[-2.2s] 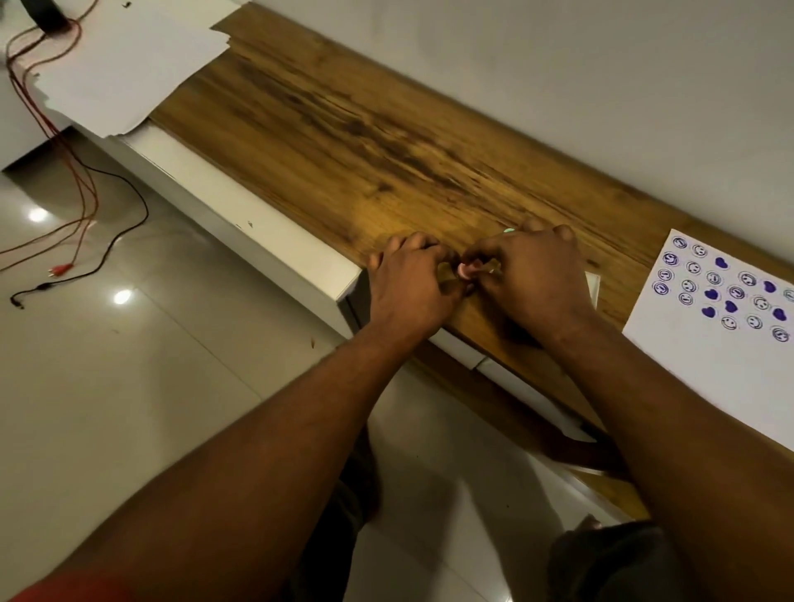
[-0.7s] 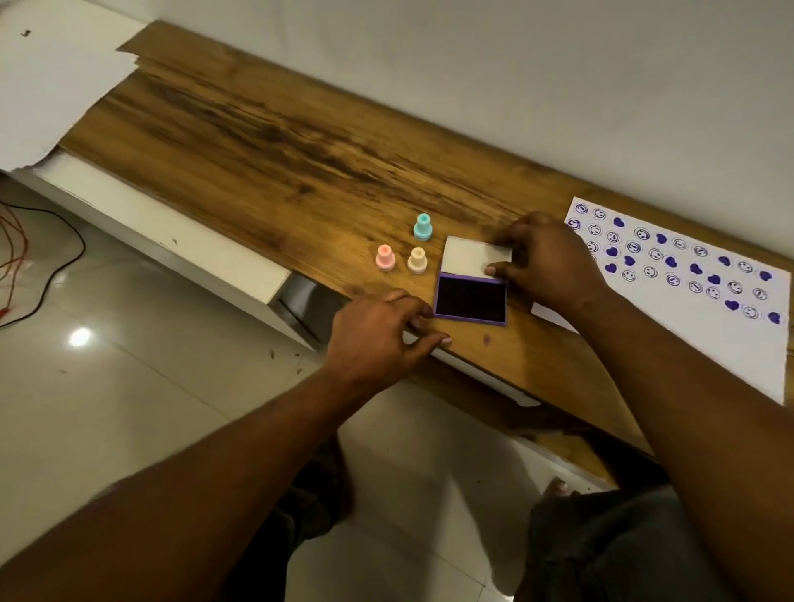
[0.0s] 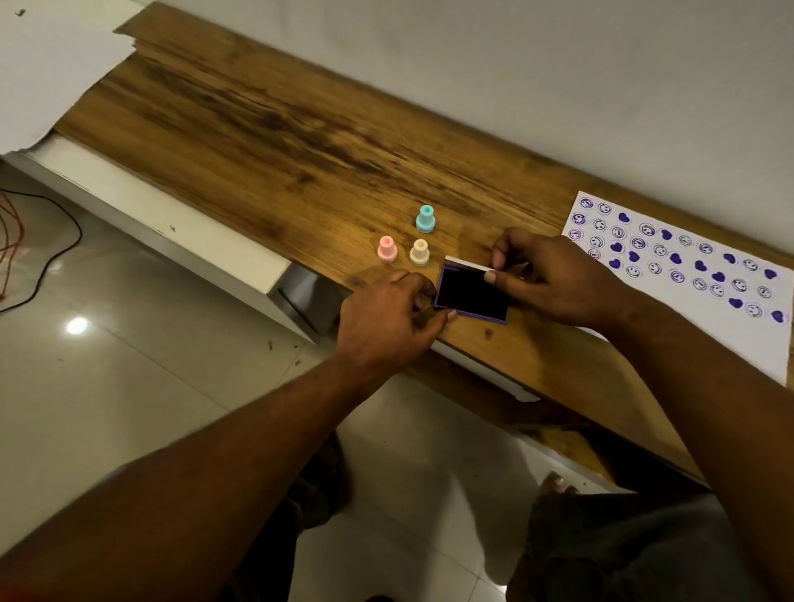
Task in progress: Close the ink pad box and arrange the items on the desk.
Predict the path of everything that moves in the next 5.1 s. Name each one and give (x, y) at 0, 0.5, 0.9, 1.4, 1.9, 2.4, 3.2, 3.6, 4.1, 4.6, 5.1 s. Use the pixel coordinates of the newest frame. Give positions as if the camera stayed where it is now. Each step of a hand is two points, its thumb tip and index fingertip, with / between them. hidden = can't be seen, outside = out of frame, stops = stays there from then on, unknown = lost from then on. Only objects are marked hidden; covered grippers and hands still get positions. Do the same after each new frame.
left hand: (453, 306)/(432, 291) (454, 304)/(434, 287) (454, 305)/(435, 289) (454, 304)/(438, 285) (465, 305)/(441, 286) (449, 287)/(439, 286) (458, 296)/(438, 283) (464, 301)/(440, 285) (463, 303)/(440, 284) (466, 306)/(443, 279) (460, 288)/(444, 283)
right hand: (490, 273)/(495, 266) (478, 323)/(469, 271) (479, 317)/(473, 281) (478, 316)/(475, 271) (480, 315)/(471, 274) (478, 312)/(472, 271) (476, 308)/(470, 265) (474, 312)/(476, 261) (476, 315)/(475, 259) (475, 318)/(476, 259) (465, 314)/(477, 254)

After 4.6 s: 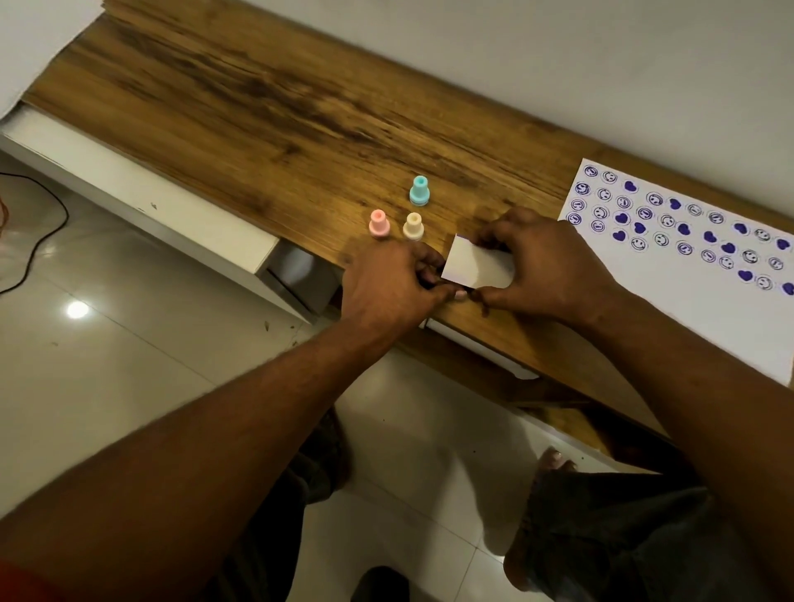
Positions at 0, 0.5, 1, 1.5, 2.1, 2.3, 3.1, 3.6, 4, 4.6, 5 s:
purple ink pad with white lid: (479, 266) (481, 264) (487, 248) (480, 242) (491, 154) (497, 145) (492, 118) stops
teal stamp: (419, 190) (419, 190) (419, 190) (419, 190) (419, 190) (419, 190) (419, 190) (423, 178) (478, 124) stops
left hand: (464, 283)/(439, 256) (458, 264)/(440, 260) (466, 275)/(449, 263) (430, 240)/(424, 230) (381, 182)/(375, 174) (376, 181)/(369, 170) (374, 178)/(366, 167) (376, 171)/(368, 158) (379, 171)/(370, 156) (381, 175)/(374, 161) (372, 169)/(364, 156)
right hand: (473, 296)/(474, 233) (462, 292)/(475, 228) (484, 270)/(480, 216) (445, 265)/(508, 207) (483, 202)/(515, 132) (491, 195)/(521, 125) (461, 174)/(472, 121) (417, 186)/(422, 160) (471, 134)/(489, 93) (464, 131)/(487, 82) (420, 229)/(413, 197)

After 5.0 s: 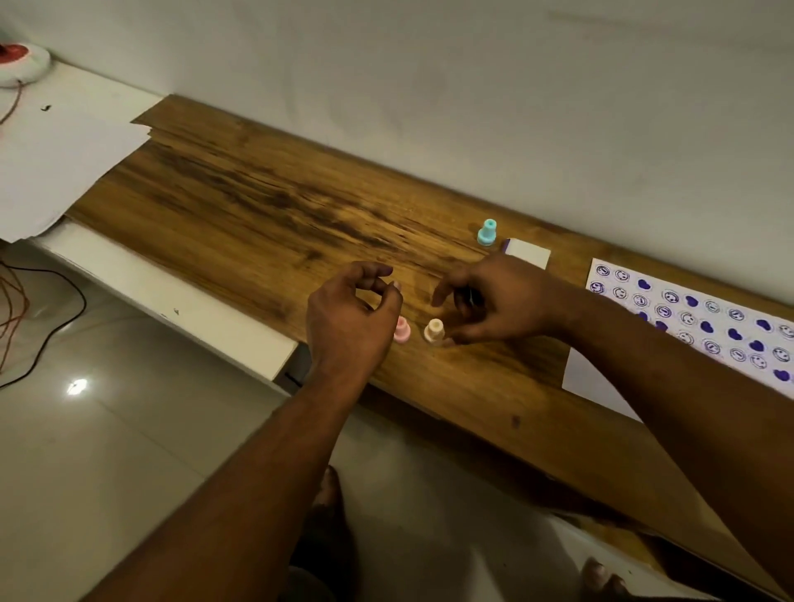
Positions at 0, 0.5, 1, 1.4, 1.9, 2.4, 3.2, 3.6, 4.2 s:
pink stamp: (402, 330) (402, 330) (402, 330) (402, 330) (402, 330) (402, 330) (463, 267) stops
cream stamp: (434, 330) (450, 281) (473, 250) stops
left hand: (394, 280)/(386, 268) (402, 283)/(394, 270) (401, 284)/(394, 271) (403, 285)/(397, 273) (404, 286)/(400, 271) (370, 259)/(370, 250) (393, 266)/(389, 254) (400, 267)/(395, 256) (412, 266)/(405, 254)
right hand: (443, 337)/(433, 303) (443, 287)/(450, 265) (465, 251)/(484, 241) (465, 249)/(484, 237) (463, 252)/(487, 241) (397, 333)/(398, 297) (453, 266)/(473, 262) (454, 269)/(477, 263) (497, 278)/(523, 218)

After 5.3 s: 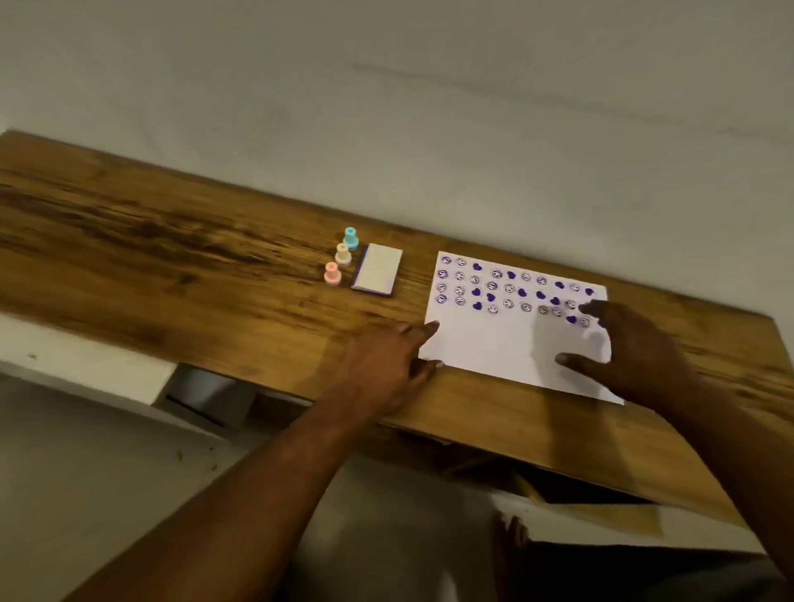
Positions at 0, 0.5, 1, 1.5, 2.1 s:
left hand: (442, 353)/(436, 310) (437, 369)/(423, 329) (428, 374)/(412, 329) (429, 371)/(412, 325) (454, 358)/(434, 308)
right hand: (554, 355)/(578, 310) (558, 401)/(571, 353) (549, 396)/(561, 348) (547, 393)/(560, 345) (545, 363)/(566, 327)

